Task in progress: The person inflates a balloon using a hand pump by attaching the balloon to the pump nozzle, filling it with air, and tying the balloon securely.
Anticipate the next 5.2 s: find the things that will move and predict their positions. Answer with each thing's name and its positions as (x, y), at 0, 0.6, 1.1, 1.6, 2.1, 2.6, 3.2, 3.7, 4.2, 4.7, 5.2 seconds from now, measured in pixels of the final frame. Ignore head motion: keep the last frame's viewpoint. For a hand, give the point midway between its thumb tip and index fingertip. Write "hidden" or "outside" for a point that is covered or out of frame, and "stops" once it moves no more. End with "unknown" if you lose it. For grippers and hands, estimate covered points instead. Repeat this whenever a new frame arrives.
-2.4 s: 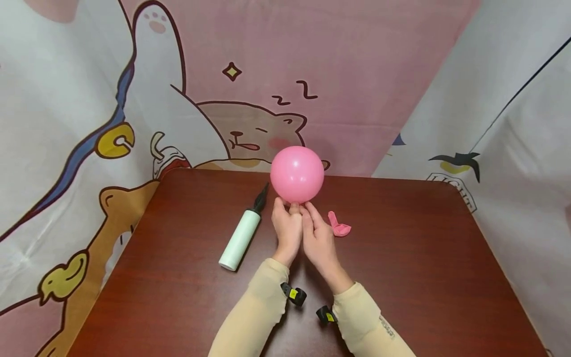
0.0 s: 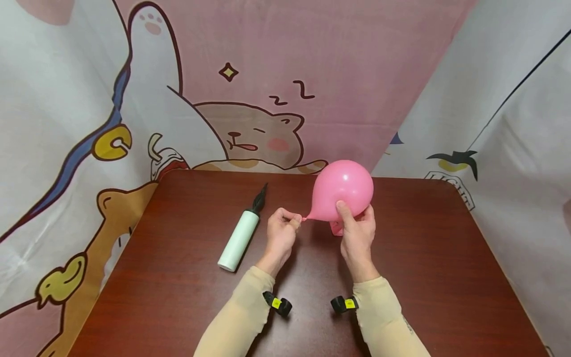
pink balloon: (343, 189) (330, 195) (331, 196) (337, 201) (354, 201) (373, 200) (393, 200) (416, 200) (431, 198) (436, 194) (437, 189)
left hand: (306, 219) (315, 221) (320, 225) (315, 227) (302, 224) (286, 220) (265, 219) (254, 220) (251, 221) stops
right hand: (352, 199) (340, 204) (342, 204) (346, 208) (363, 210) (381, 209) (404, 209) (428, 206) (443, 209) (448, 206) (455, 203)

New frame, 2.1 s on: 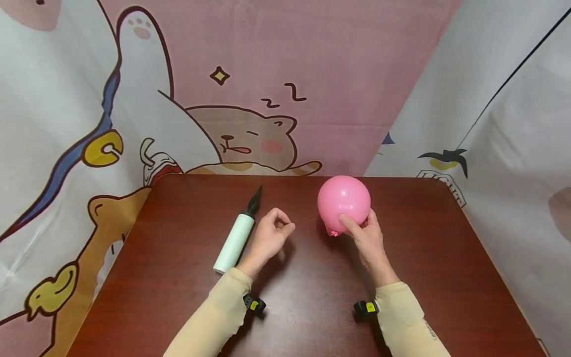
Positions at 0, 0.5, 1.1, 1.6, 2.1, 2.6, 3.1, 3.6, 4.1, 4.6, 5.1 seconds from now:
pink balloon: (344, 203) (362, 202) (382, 201) (405, 200) (420, 198) (425, 193) (425, 189) (394, 179) stops
mint green hand pump: (237, 236) (237, 236) (237, 236) (240, 233) (242, 234) (242, 233) (242, 233) (242, 234) (243, 233) (244, 234) (253, 235)
left hand: (297, 225) (281, 221) (260, 222) (248, 222) (246, 224) (245, 225) (246, 226) (249, 227) (250, 229) (251, 230) (260, 231)
right hand: (356, 210) (374, 208) (397, 208) (420, 205) (435, 207) (440, 203) (446, 201) (407, 207) (354, 223) (338, 226) (334, 226)

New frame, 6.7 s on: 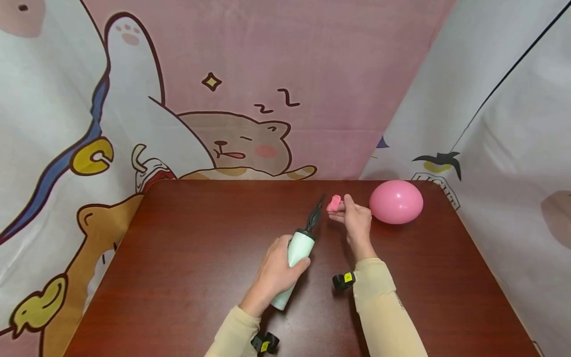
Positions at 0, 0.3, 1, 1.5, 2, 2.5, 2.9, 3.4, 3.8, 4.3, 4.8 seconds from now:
pink balloon: (335, 203) (337, 200) (344, 196) (340, 196) (329, 204) (329, 203) (335, 200) (334, 200) (337, 199) (371, 173) (360, 174)
mint green hand pump: (297, 256) (298, 257) (306, 265) (307, 265) (305, 263) (305, 262) (306, 262) (307, 262) (308, 262) (304, 265) (307, 261)
left hand: (308, 249) (309, 250) (316, 260) (317, 259) (316, 256) (316, 256) (316, 257) (316, 261) (316, 263) (310, 270) (312, 269)
right hand: (347, 200) (346, 200) (350, 194) (346, 195) (339, 202) (329, 201) (334, 201) (333, 202) (337, 199) (364, 186) (356, 190)

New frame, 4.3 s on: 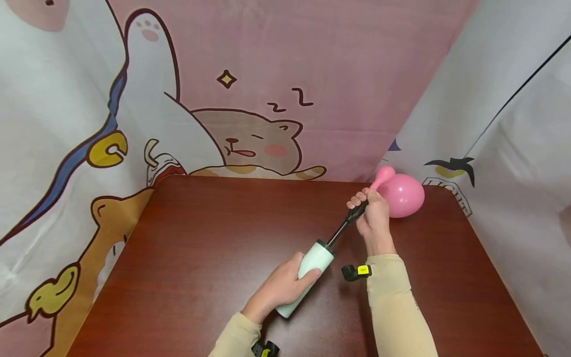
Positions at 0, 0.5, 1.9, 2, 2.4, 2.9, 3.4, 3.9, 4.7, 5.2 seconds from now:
pink balloon: (384, 176) (371, 176) (382, 171) (372, 177) (361, 185) (399, 175) (371, 179) (404, 173) (386, 178) (412, 176)
mint green hand pump: (312, 266) (315, 262) (310, 262) (309, 260) (311, 252) (313, 259) (315, 240) (324, 238) (320, 241) (314, 251)
left hand: (319, 271) (320, 270) (313, 272) (314, 270) (317, 260) (315, 268) (320, 246) (317, 256) (316, 256) (308, 266)
right hand: (375, 189) (367, 192) (373, 186) (368, 190) (354, 199) (389, 188) (365, 193) (394, 185) (378, 190) (402, 188)

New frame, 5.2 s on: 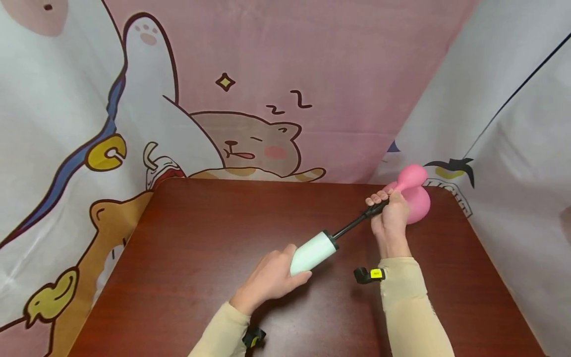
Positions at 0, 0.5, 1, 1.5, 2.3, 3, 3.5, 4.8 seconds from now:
pink balloon: (411, 178) (389, 179) (412, 177) (386, 180) (389, 181) (411, 177) (378, 178) (417, 175)
mint green hand pump: (314, 253) (323, 243) (315, 251) (325, 243) (323, 246) (314, 254) (320, 245) (320, 254)
left hand: (307, 268) (319, 258) (310, 268) (322, 259) (321, 261) (312, 272) (322, 262) (318, 270)
right hand: (401, 189) (380, 193) (402, 190) (375, 195) (378, 196) (397, 190) (370, 194) (399, 189)

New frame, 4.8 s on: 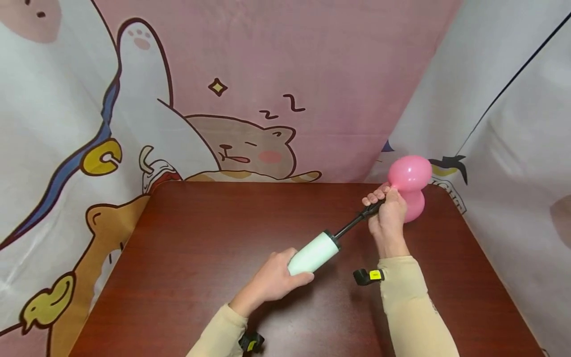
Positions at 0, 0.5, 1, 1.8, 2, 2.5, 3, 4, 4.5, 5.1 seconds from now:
pink balloon: (410, 174) (381, 183) (414, 177) (394, 183) (413, 177) (377, 180) (413, 169) (405, 175) (378, 181) (412, 179)
right hand: (393, 187) (371, 198) (399, 189) (382, 196) (396, 191) (365, 197) (396, 185) (391, 190) (366, 197) (395, 190)

